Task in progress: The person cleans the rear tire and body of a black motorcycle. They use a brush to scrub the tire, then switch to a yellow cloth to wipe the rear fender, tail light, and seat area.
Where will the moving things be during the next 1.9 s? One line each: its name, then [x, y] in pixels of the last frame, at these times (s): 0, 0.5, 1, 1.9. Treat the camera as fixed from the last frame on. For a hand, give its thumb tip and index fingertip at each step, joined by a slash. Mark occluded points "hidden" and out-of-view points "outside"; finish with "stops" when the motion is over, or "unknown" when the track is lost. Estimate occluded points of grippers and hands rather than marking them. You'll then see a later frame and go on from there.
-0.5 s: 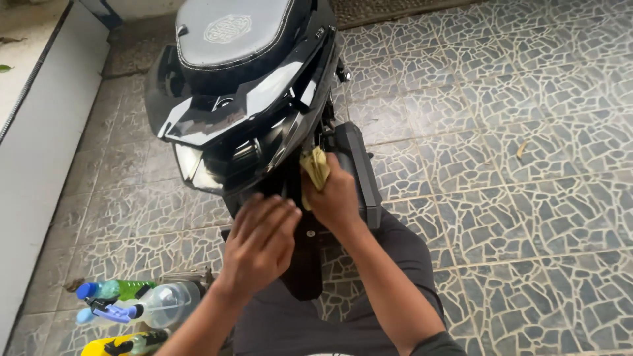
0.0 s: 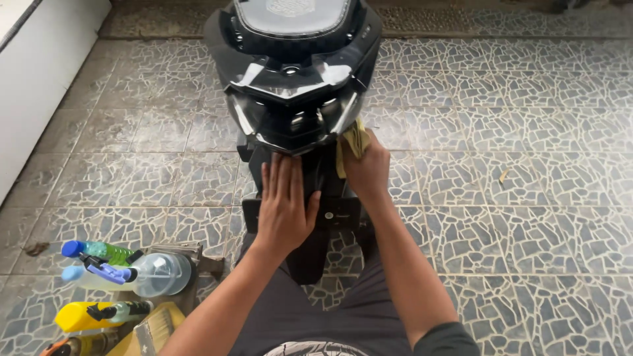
yellow cloth: [354, 141] [352, 144] [346, 190] [354, 170]
left hand: [319, 189]/[298, 157] [311, 187]/[309, 156] [287, 198]/[287, 177] [324, 186]/[326, 159]
right hand: [337, 139]/[351, 143] [341, 144]/[353, 138] [333, 191]/[344, 181] [347, 181]/[360, 163]

